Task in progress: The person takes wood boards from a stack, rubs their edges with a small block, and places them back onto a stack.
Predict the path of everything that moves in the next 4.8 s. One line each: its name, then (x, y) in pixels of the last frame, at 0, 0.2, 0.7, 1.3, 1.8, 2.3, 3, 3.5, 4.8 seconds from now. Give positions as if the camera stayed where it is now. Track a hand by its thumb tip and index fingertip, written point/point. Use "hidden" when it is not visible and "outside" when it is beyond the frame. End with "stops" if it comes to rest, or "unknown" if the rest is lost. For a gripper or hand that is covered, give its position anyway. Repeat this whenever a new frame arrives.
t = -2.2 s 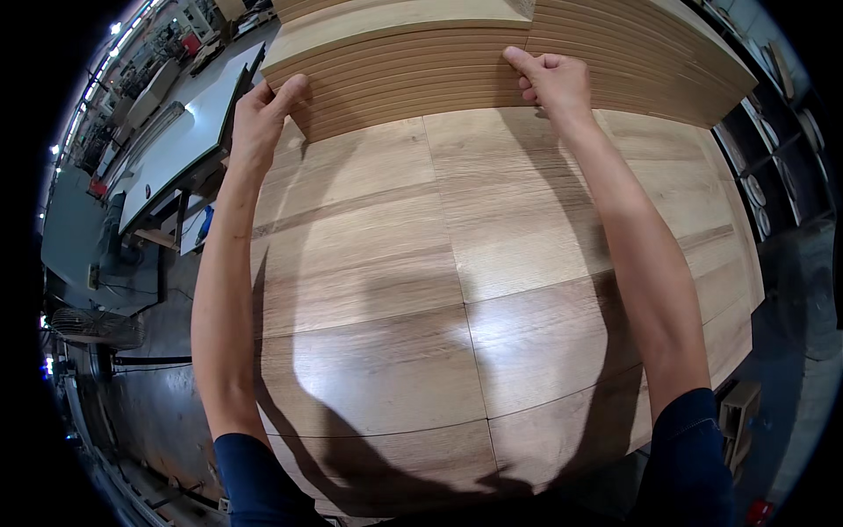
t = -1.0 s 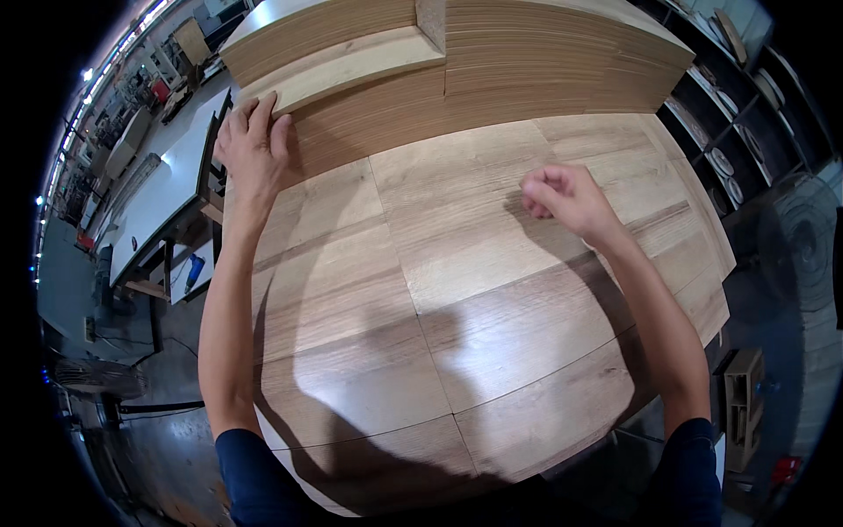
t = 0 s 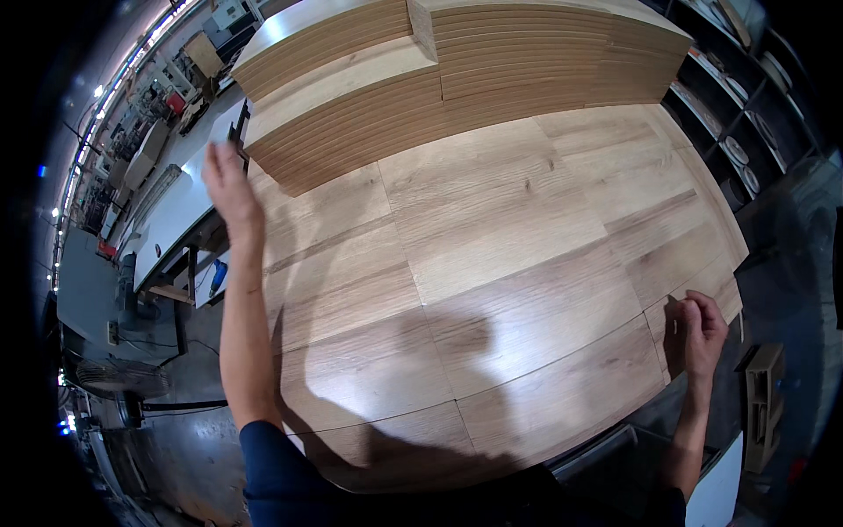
left hand: (221, 144)/(219, 140) (202, 174)/(234, 166) (224, 158)/(264, 143) (606, 163)/(607, 114) outside outside outside outside outside
right hand: (690, 303)/(686, 295) (697, 315)/(694, 306) (696, 319)/(694, 310) (653, 473)/(656, 465) outside outside outside outside outside

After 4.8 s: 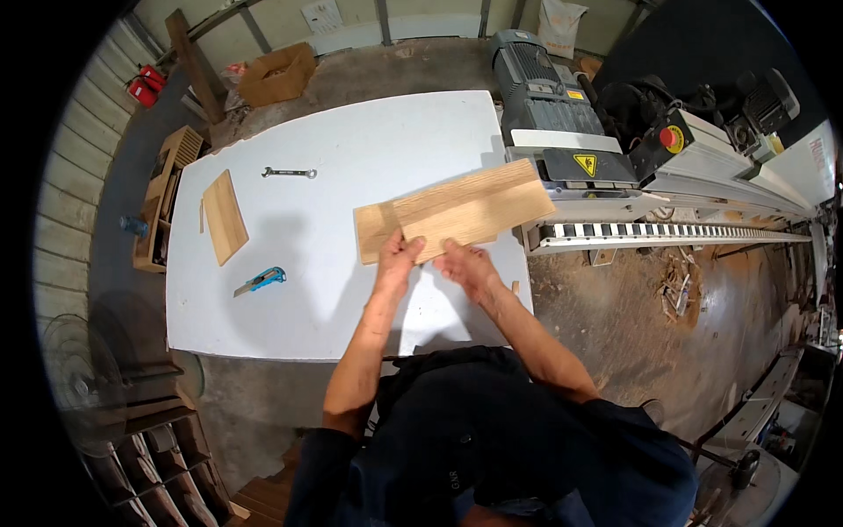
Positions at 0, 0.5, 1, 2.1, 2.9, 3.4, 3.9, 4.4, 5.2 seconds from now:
light wood board: (472, 208) (430, 217) (424, 220) (427, 220) (444, 207) stops
light wood board: hidden hidden hidden hidden (567, 174) (552, 167) (471, 210) (428, 223) (369, 322)
left hand: (422, 239)/(422, 228) (385, 247)/(360, 222) (384, 261)/(364, 227) (380, 262)/(364, 231) (368, 254)/(346, 233) (397, 248)/(390, 232) (421, 241)/(424, 236) (385, 269)/(374, 241) (270, 269)/(263, 273)
right hand: (447, 245)/(446, 246) (497, 237)/(498, 230) (492, 240)/(498, 232) (496, 243)/(499, 234) (526, 203)/(513, 211) (535, 180)/(518, 189) (447, 244)/(446, 247) (464, 234)/(460, 238) (441, 330)/(456, 335)

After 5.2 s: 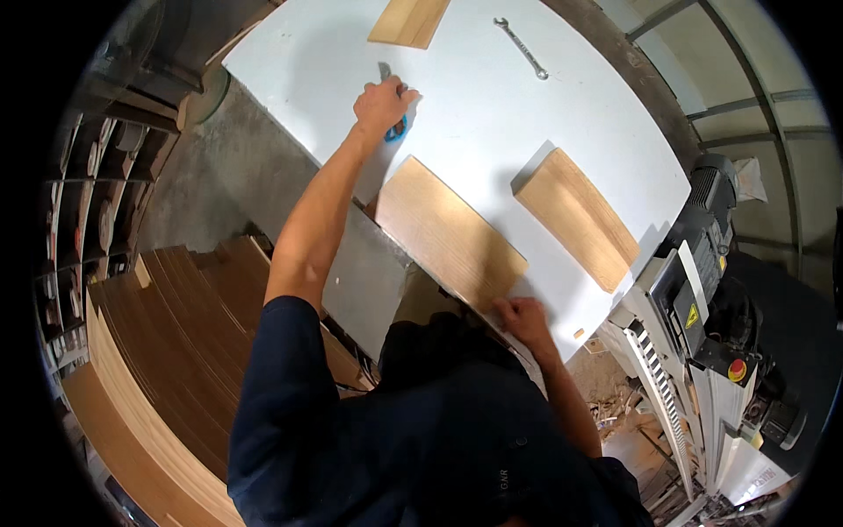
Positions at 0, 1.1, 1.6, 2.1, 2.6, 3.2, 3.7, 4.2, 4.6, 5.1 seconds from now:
blue utility knife: (394, 116) (397, 290) (335, 236) (365, 273) (334, 168) (338, 159) stops
small stack of wood boards: (577, 217) (577, 217) (577, 217) (577, 217) (577, 217) (577, 217) (577, 217) (577, 217) (600, 240) (589, 229)
light wood board: (450, 233) (435, 239) (429, 238) (431, 235) (436, 229) (576, 221) (585, 220) (585, 220) hidden hidden
light wood board: hidden (669, 291) (669, 291) (669, 291) (669, 291) (669, 291) (670, 292) (612, 250) (588, 226) (577, 218)
left hand: (414, 94)/(400, 90) (409, 267)/(392, 245) (345, 215)/(331, 197) (381, 263)/(387, 232) (344, 158)/(350, 131) (527, 165)/(531, 156) (559, 204)/(562, 189) (560, 212)/(571, 188) (541, 176)/(540, 161) (556, 184)/(536, 174)
right hand: (498, 302)/(502, 316) (460, 266)/(465, 230) (459, 270)/(465, 233) (464, 270)/(468, 233) (442, 287)/(461, 229) (572, 275)/(600, 232) (643, 273)/(633, 273) (614, 282)/(608, 284) (610, 288)/(611, 291) (611, 246)/(606, 254)

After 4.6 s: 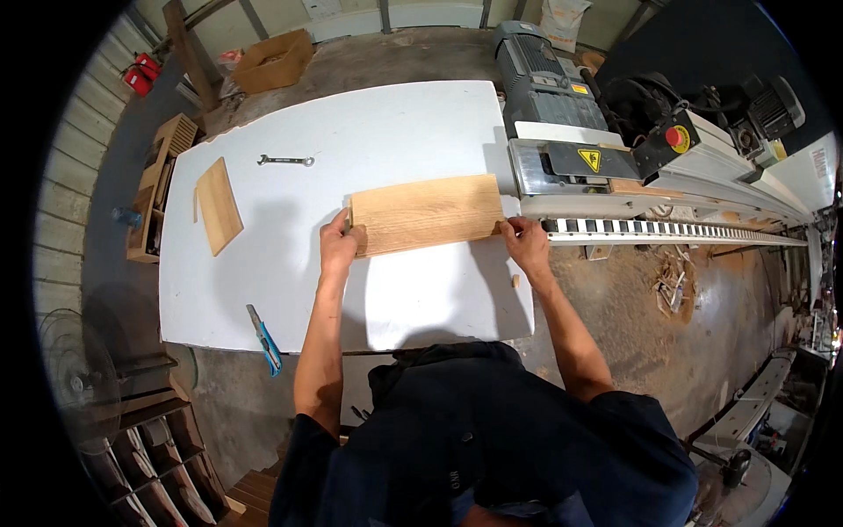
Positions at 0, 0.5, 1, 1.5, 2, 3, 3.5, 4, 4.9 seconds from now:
small stack of wood boards: (427, 219) (422, 217) (404, 212) (407, 232) (407, 234) (402, 235) (398, 242) (379, 277) outside
left hand: (362, 225)/(358, 214) (381, 216)/(371, 222) (355, 236)/(342, 220) (364, 270)/(335, 250) (301, 241)/(325, 246) (336, 264)/(317, 230) (355, 285)/(335, 262) (348, 343)/(322, 328) outside
right hand: (503, 224)/(512, 223) (475, 196)/(485, 202) (467, 206)/(471, 183) (472, 236)/(481, 198) (491, 185)/(486, 223) (479, 210)/(469, 187) (466, 239)/(466, 206) (451, 250)/(443, 221) outside

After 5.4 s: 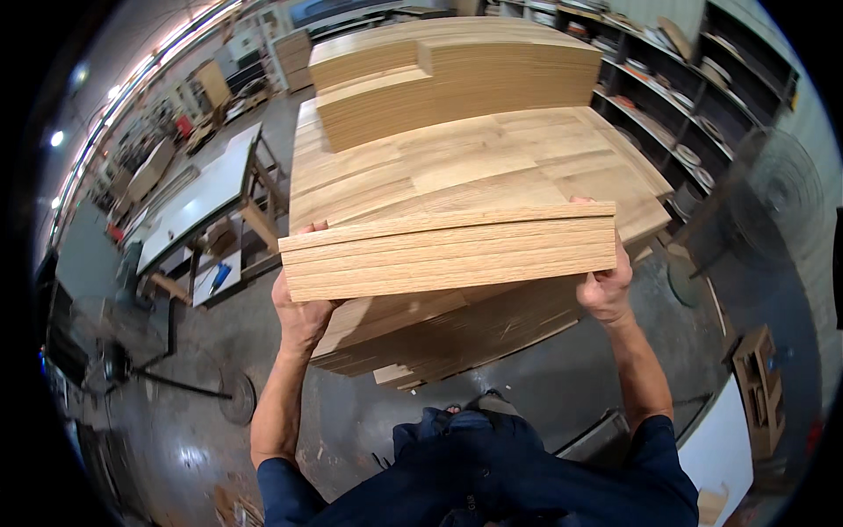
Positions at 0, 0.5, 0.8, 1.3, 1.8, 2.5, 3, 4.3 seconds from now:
small stack of wood boards: (450, 250) (448, 254) (445, 248) (444, 238) (441, 239) (437, 237) (367, 101) (371, 80)
left hand: (353, 278)/(317, 232) (377, 303)/(356, 281) (380, 300)/(359, 281) (384, 285)/(360, 270) (385, 282)/(360, 264) (374, 270)/(356, 250) (304, 112)/(307, 119) (322, 101)/(314, 96)
right hand: (574, 250)/(587, 210) (530, 255)/(533, 216) (528, 249)/(529, 221) (527, 242)/(524, 222) (524, 239)/(521, 216) (517, 222)/(510, 202) (427, 70)/(427, 76) (428, 82)/(440, 72)

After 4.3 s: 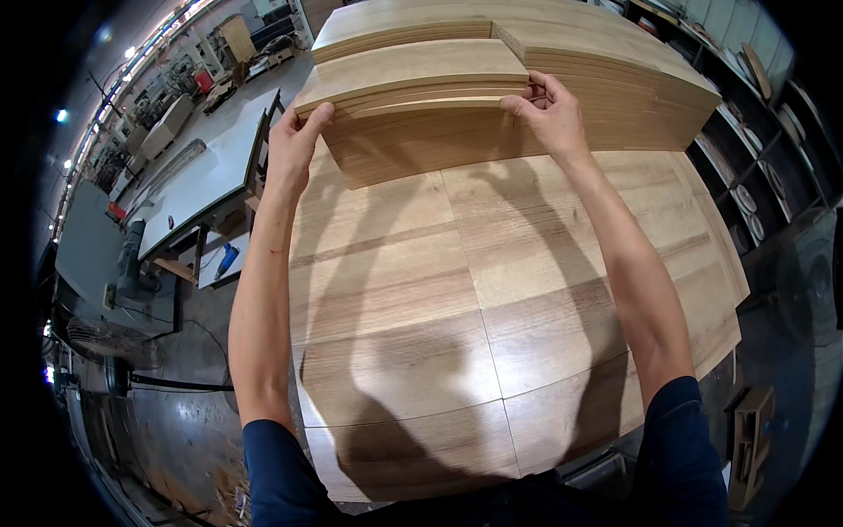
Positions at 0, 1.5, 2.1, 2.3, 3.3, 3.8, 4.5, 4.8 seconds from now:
small stack of wood boards: (414, 79) (419, 70) (408, 78) (402, 79) (405, 72) (392, 73) (406, 75) (423, 81)
left hand: (331, 108)/(322, 94) (321, 91)/(299, 84) (347, 106)/(336, 99) (337, 102)/(334, 100) (269, 77)/(315, 67) (288, 96)/(326, 83) (308, 81)/(337, 71) (306, 92)/(331, 92)
right hand: (507, 96)/(523, 79) (513, 57)/(526, 69) (435, 104)/(453, 42) (434, 103)/(457, 39) (442, 95)/(468, 38) (448, 95)/(462, 39) (462, 96)/(472, 40) (520, 73)/(556, 30)

